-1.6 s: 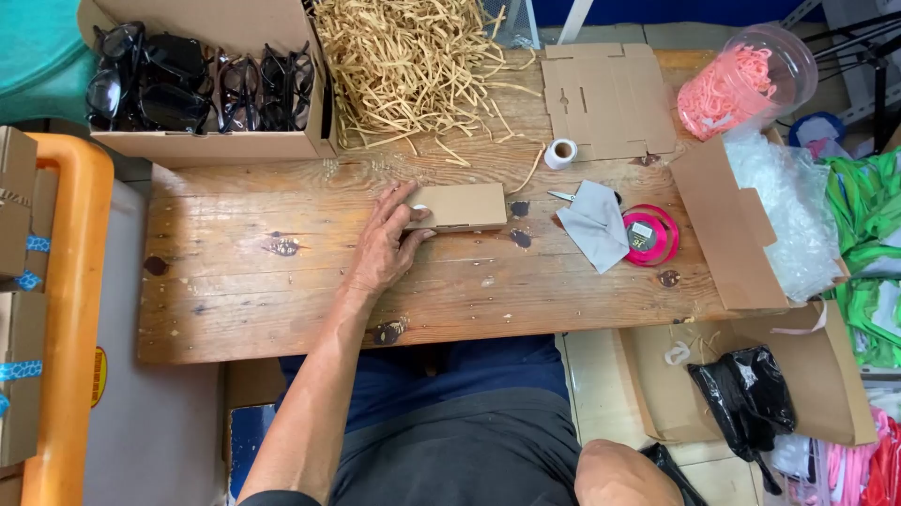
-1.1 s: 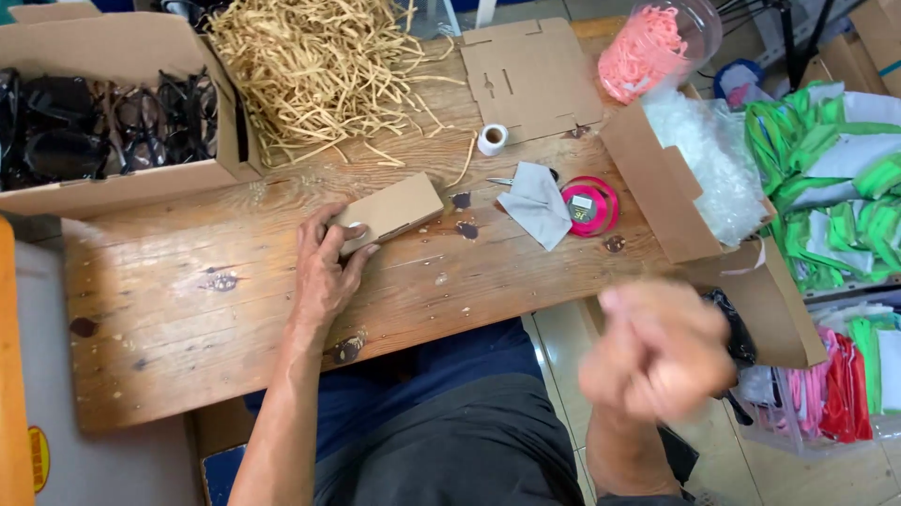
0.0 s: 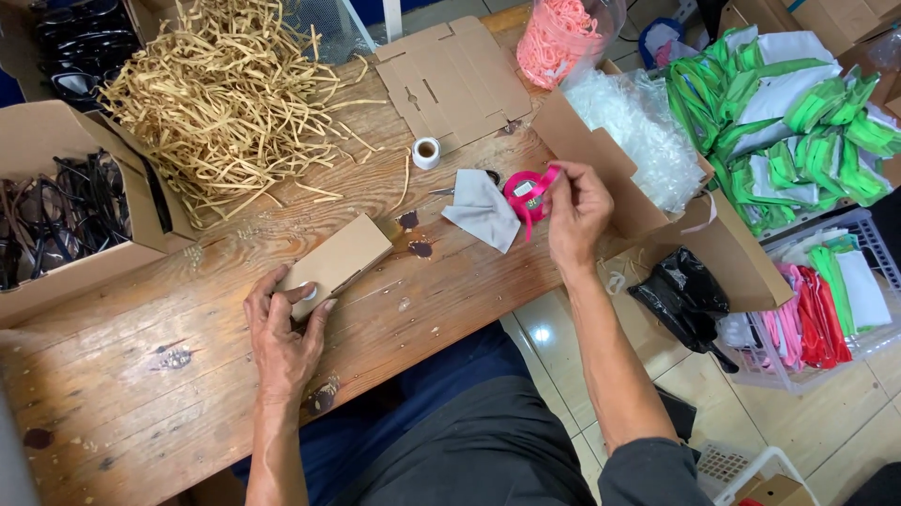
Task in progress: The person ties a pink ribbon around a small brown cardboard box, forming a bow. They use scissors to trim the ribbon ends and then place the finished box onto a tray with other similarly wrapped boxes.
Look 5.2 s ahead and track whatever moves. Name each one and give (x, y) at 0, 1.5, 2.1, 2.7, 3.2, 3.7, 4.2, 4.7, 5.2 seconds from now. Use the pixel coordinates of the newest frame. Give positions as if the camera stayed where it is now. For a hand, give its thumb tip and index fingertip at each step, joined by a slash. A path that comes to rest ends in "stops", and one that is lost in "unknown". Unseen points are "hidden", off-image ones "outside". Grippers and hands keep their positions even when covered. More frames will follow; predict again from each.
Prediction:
small brown cardboard box: (335, 266) (351, 292) (352, 285) (343, 285) (345, 286) (350, 287) (361, 295) (354, 282) (352, 271)
length of pink ribbon: (539, 190) (374, 264) (317, 262) (297, 268) (295, 280) (297, 280) (306, 288) (356, 263) (392, 280)
left hand: (329, 299)/(311, 288) (357, 331)/(325, 330) (334, 295)/(311, 292) (265, 256)/(241, 261) (268, 278)/(265, 281) (258, 280)/(255, 284) (264, 277)/(260, 279) (341, 260)/(344, 255) (370, 273)/(372, 266)
right hand: (552, 172)/(543, 165) (394, 244)/(386, 239) (362, 269)/(369, 227) (353, 269)/(365, 227) (353, 274)/(377, 252) (387, 276)/(385, 263) (407, 318)/(397, 300) (379, 290)/(376, 290) (377, 285)/(369, 255)

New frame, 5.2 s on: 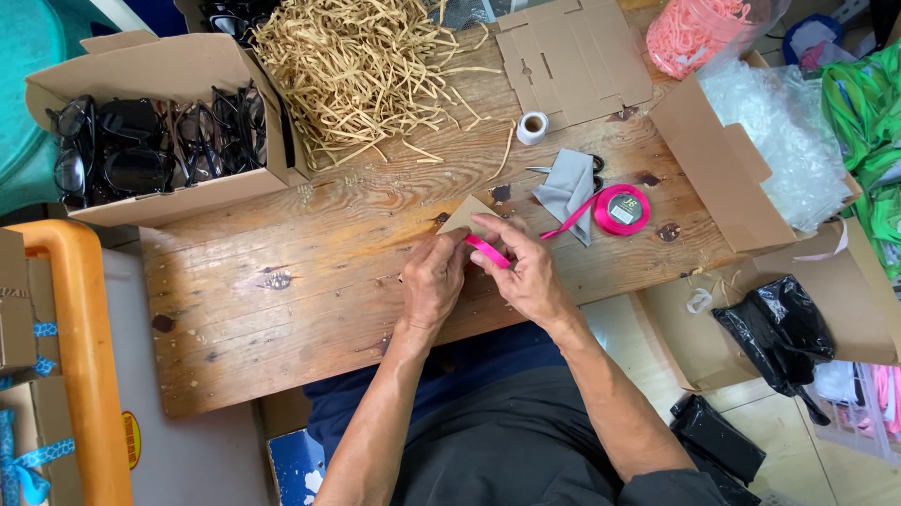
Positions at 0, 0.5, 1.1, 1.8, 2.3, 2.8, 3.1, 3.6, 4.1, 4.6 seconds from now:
small brown cardboard box: (456, 233) (444, 234) (430, 228) (417, 241) (426, 255) (426, 255) (426, 255) (426, 255) (444, 219) (447, 221)
length of pink ribbon: (486, 250) (458, 252) (434, 251) (385, 218) (450, 262) (453, 236) (449, 230) (478, 259) (457, 244) (453, 229)
left hand: (464, 241)/(468, 234) (458, 253)/(443, 227) (416, 231)/(421, 217) (373, 188)/(373, 167) (397, 175)/(417, 174) (407, 183)/(430, 189) (452, 225)/(463, 240) (463, 237)/(469, 226) (449, 240)/(434, 194) (453, 241)/(407, 200)
right hand: (473, 252)/(471, 222) (475, 254)/(471, 253) (460, 269)/(445, 237) (456, 272)/(450, 250) (487, 265)/(489, 262) (444, 248)/(433, 227) (460, 237)/(455, 219) (513, 253)/(514, 244) (487, 247)/(495, 261) (481, 238)/(488, 262)

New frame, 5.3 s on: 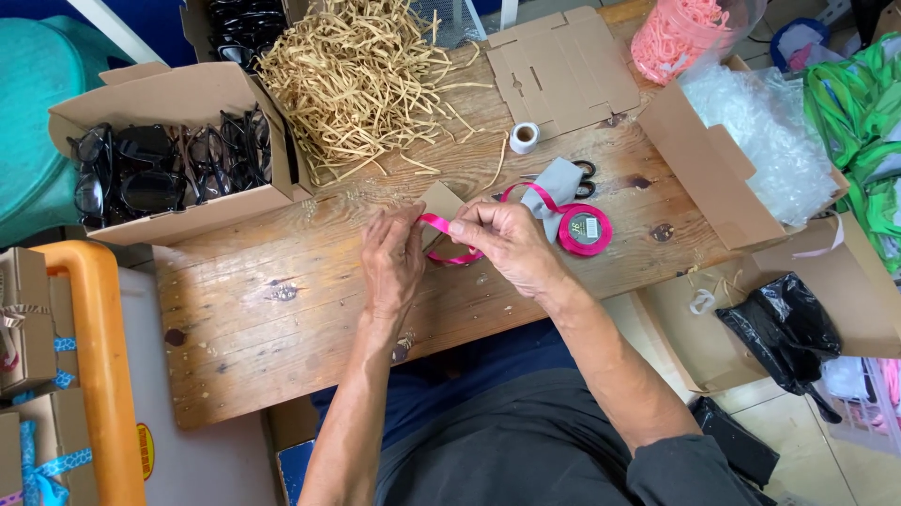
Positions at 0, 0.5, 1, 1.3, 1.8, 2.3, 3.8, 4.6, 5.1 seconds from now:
small brown cardboard box: (435, 218) (439, 240) stops
length of pink ribbon: (439, 225) (419, 217) (431, 202) (448, 216) (429, 187) (449, 220) (471, 273) (468, 278) (462, 279)
black-handled scissors: (581, 179) (581, 179) (581, 179) (581, 179) (581, 179) (581, 179) (606, 179) (519, 271) (508, 261)
left hand: (425, 221)/(425, 209) (404, 202)/(421, 207) (409, 184)/(420, 181) (405, 167)/(419, 173) (413, 178)/(427, 189) (428, 246)/(437, 238) (469, 230)/(480, 226) (480, 243)/(487, 224) (476, 245)/(485, 225)
right hand: (448, 225)/(453, 241) (490, 262)/(492, 259) (477, 226)/(486, 232) (442, 192)/(447, 196) (413, 157)/(414, 154) (479, 197)/(472, 189) (624, 202)/(632, 189) (518, 293)/(528, 307) (506, 279)/(517, 295)

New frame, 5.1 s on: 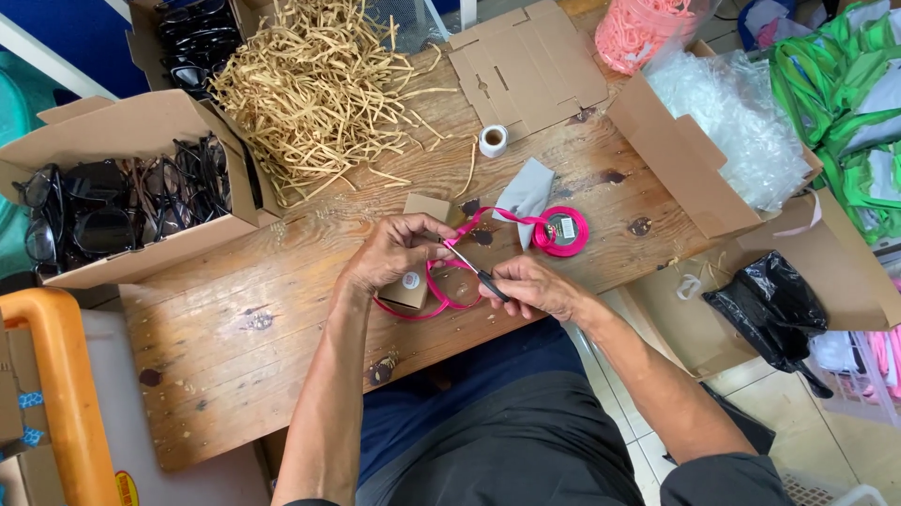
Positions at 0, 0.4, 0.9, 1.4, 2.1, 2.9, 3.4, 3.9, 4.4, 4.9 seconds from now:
length of pink ribbon: (436, 292) (438, 297) (440, 302) (440, 303) (436, 302) (437, 262) (366, 269) (357, 264) (347, 258) (346, 248)
black-handled scissors: (479, 273) (480, 273) (555, 224) (608, 184) (619, 195) stops
left hand: (448, 256)/(455, 235) (451, 259)/(457, 238) (451, 257)/(459, 235) (449, 253)/(446, 195) (414, 224)/(412, 188) (338, 285)/(342, 265) (304, 263)/(312, 252) (290, 272)/(302, 237) (307, 222)/(323, 217) (312, 202)/(315, 189)
right hand: (480, 290)/(494, 304) (484, 287)/(497, 302) (560, 244)/(571, 241) (604, 210)/(604, 206) (488, 250)/(488, 234) (464, 278)/(464, 274) (474, 266)/(478, 264) (471, 217)/(468, 213) (409, 199)/(403, 191) (368, 209)/(364, 207)

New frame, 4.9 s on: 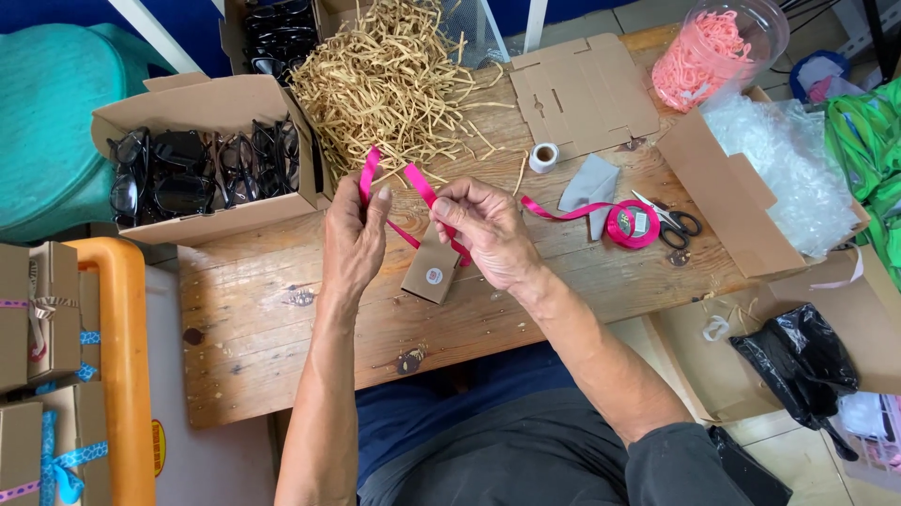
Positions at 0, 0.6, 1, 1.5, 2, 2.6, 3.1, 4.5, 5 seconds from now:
length of pink ribbon: (408, 236) (413, 223) (418, 213) (430, 226) (431, 231) (431, 217) (431, 238) (428, 229) (423, 232)
left hand: (382, 190)/(385, 180) (395, 180)/(388, 172) (407, 189)/(416, 196) (425, 200)/(429, 215) (430, 210)/(433, 227) (451, 268)/(414, 227) (453, 270)/(430, 237) (447, 246)/(439, 254) (439, 253)/(436, 251)
right hand: (436, 202)/(431, 200) (413, 196)/(414, 188) (414, 196)/(420, 185) (423, 185)/(426, 184) (420, 192)/(429, 178) (437, 158)/(451, 139) (398, 206)/(410, 177) (450, 255)/(447, 242) (445, 250)/(450, 246)

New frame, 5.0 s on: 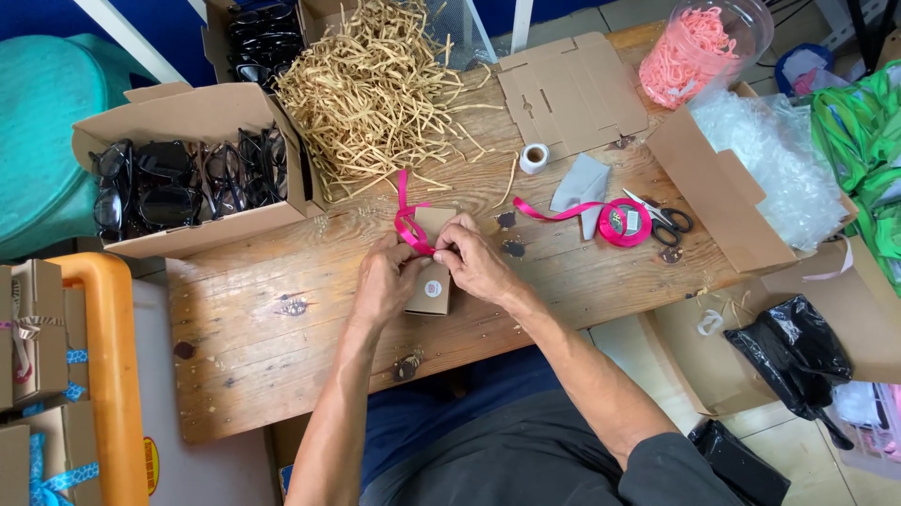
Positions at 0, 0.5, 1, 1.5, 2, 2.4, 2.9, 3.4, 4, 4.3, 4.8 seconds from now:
length of pink ribbon: (414, 236) (410, 241) (417, 236) (429, 236) (430, 235) (436, 234) (427, 238) (429, 243) (432, 250) (425, 259) (417, 266)
left hand: (430, 257)/(427, 256) (418, 262)/(421, 258) (421, 254)/(422, 250) (427, 251)/(426, 247) (428, 256)/(429, 249) (430, 256)/(430, 247) (440, 265)/(437, 255) (436, 263)/(433, 253) (440, 264)/(434, 268) (408, 271)/(398, 295) (377, 258)/(376, 268)
right hand: (436, 254)/(441, 250) (427, 261)/(427, 263) (430, 248)/(430, 249) (430, 260)/(436, 255) (433, 258)/(442, 255) (440, 249)/(444, 245) (441, 248)/(439, 243) (444, 254)/(446, 262) (443, 246)/(444, 258) (444, 250)/(442, 251) (449, 266)/(438, 268)

